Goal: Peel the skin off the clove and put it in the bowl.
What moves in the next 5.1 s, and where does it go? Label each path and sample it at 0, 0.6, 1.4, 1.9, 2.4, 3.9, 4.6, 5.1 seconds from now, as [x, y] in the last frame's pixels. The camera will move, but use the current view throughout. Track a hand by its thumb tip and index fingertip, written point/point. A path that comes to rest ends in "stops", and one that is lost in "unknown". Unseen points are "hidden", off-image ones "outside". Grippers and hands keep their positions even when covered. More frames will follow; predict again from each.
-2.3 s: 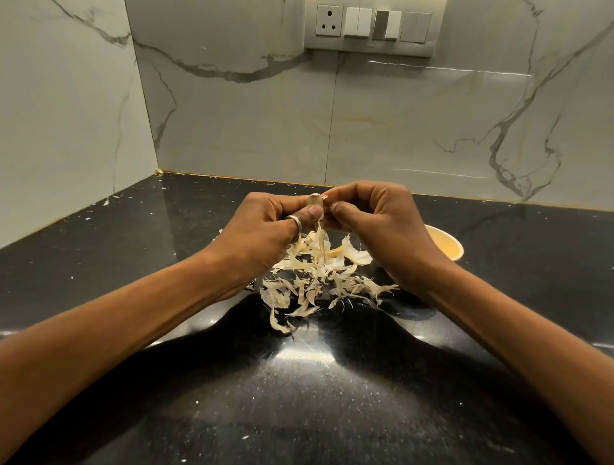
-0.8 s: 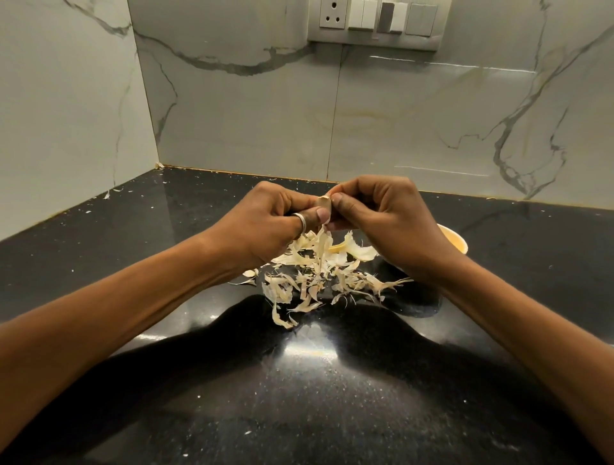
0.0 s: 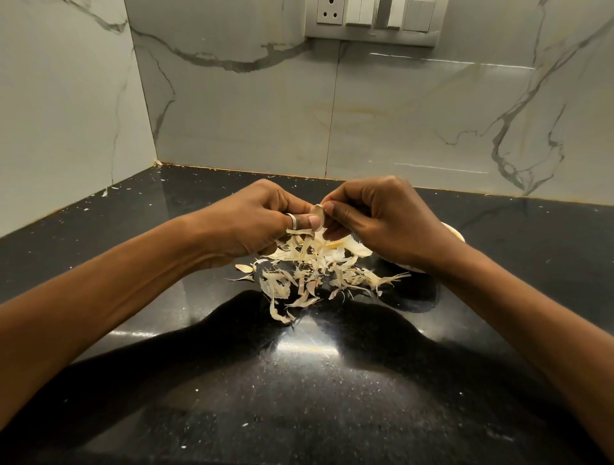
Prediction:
garlic clove: [318, 212] [320, 208] [322, 193] [327, 190] [326, 198] [327, 191] [324, 197] [318, 207]
left hand: [324, 222]/[330, 235] [316, 215]/[330, 225] [319, 199]/[340, 200] [313, 195]/[321, 186] [320, 194]/[320, 195] [306, 186]/[308, 184] [319, 194]/[316, 184] [319, 204]/[307, 201]
right hand: [332, 211]/[323, 212] [327, 202]/[322, 208] [332, 195]/[331, 187] [318, 202]/[327, 191] [310, 212]/[324, 199] [322, 211]/[321, 193] [320, 209]/[313, 195] [315, 214]/[306, 217]

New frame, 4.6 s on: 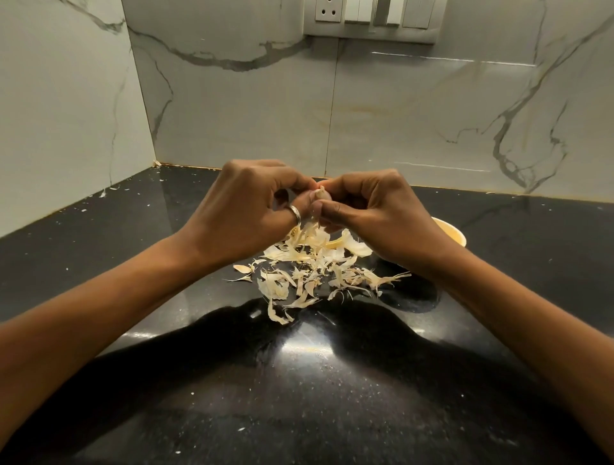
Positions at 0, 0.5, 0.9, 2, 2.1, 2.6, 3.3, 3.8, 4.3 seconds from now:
garlic clove: [322, 196] [317, 206] [317, 210] [310, 219] [309, 217] [316, 198] [317, 203] [320, 201] [316, 214]
left hand: [317, 193]/[314, 182] [317, 203]/[305, 200] [311, 199]/[301, 206] [306, 219]/[280, 235] [307, 218]/[281, 233] [306, 196]/[299, 215] [312, 215]/[325, 199] [315, 200]/[324, 202] [314, 199]/[311, 222]
right hand: [318, 208]/[311, 194] [314, 213]/[304, 216] [312, 213]/[305, 220] [312, 219]/[305, 230] [313, 217]/[305, 227] [316, 204]/[308, 202] [318, 202]/[323, 203] [327, 199]/[320, 209] [316, 211]/[323, 239]

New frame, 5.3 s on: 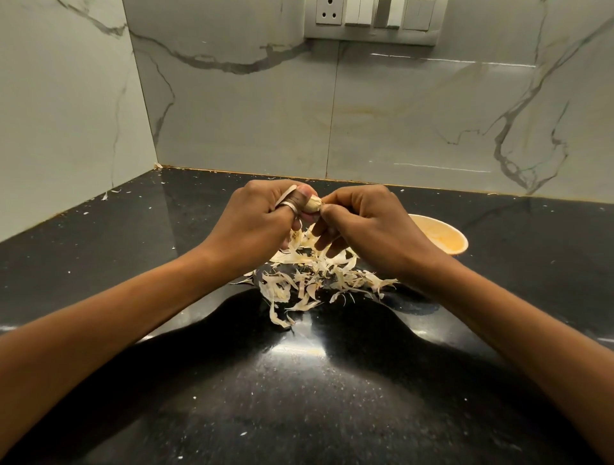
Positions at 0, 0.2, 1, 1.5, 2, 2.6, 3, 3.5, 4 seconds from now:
garlic clove: [313, 204] [313, 206] [313, 198] [313, 205] [315, 213] [322, 202] [322, 199] [324, 185] [307, 167]
left hand: [304, 190]/[317, 204] [303, 191]/[316, 206] [304, 191]/[312, 186] [308, 218]/[315, 211] [307, 226]/[314, 220] [319, 217]/[323, 209] [316, 214]/[320, 204] [314, 199]/[323, 189] [299, 178]/[309, 173]
right hand: [326, 208]/[314, 222] [321, 208]/[314, 226] [321, 205]/[316, 204] [331, 200]/[322, 201] [328, 207]/[323, 208] [338, 192]/[336, 202] [339, 192]/[331, 207] [344, 189]/[338, 206] [336, 192]/[331, 209]

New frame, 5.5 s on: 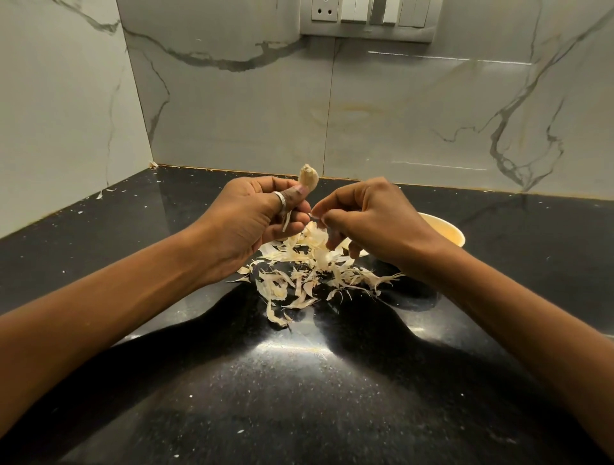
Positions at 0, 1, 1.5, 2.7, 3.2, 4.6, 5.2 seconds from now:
garlic clove: [308, 177] [315, 198] [314, 204] [309, 194] [314, 194] [316, 192] [305, 171]
left hand: [305, 188]/[309, 193] [316, 212]/[322, 203] [314, 219]/[320, 212] [317, 209]/[313, 204] [321, 206]/[319, 202] [313, 214]/[321, 189] [305, 183]/[306, 163]
right hand: [327, 216]/[318, 221] [331, 194]/[319, 193] [328, 197]/[319, 201] [325, 194]/[319, 192] [329, 190]/[325, 193] [319, 197]/[330, 201] [337, 189]/[330, 195]

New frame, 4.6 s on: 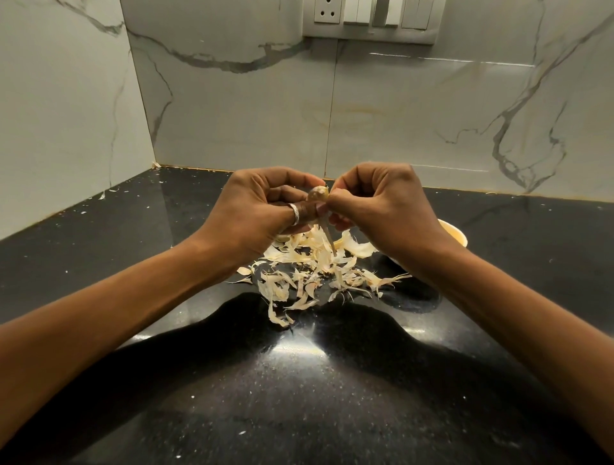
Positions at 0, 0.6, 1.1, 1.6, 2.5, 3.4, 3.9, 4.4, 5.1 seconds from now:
garlic clove: [319, 194] [308, 172] [316, 178] [313, 178] [316, 185] [328, 187] [324, 194] [320, 209] [315, 204]
left hand: [315, 216]/[323, 191] [307, 184]/[308, 164] [314, 198]/[316, 172] [311, 190]/[311, 171] [313, 194]/[316, 181] [314, 202]/[319, 183] [314, 191]/[316, 178] [305, 207]/[308, 210] [301, 197]/[305, 213]
right hand: [322, 198]/[332, 203] [339, 190]/[333, 196] [329, 192]/[329, 201] [317, 199]/[310, 213] [333, 206]/[326, 201] [319, 201]/[322, 183] [317, 206]/[325, 192] [317, 212]/[324, 210] [314, 215]/[320, 207]

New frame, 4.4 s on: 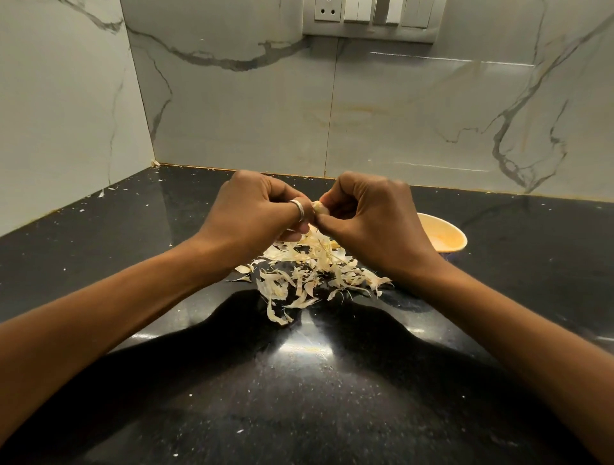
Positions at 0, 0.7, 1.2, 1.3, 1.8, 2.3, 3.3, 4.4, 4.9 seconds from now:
garlic clove: [319, 208] [314, 202] [324, 187] [335, 175] [325, 187] [333, 179] [342, 176] [317, 195] [320, 196]
left hand: [304, 206]/[307, 209] [300, 196]/[304, 211] [296, 195]/[300, 209] [292, 192]/[297, 207] [307, 168]/[308, 202] [297, 198]/[303, 212] [314, 204]/[309, 219] [315, 199]/[310, 221] [306, 201]/[305, 218]
right hand: [316, 211]/[323, 209] [313, 214]/[320, 205] [328, 198]/[328, 190] [337, 187]/[339, 179] [327, 198]/[331, 189] [333, 190]/[336, 182] [342, 182]/[346, 176] [320, 205]/[319, 195] [329, 201]/[319, 193]

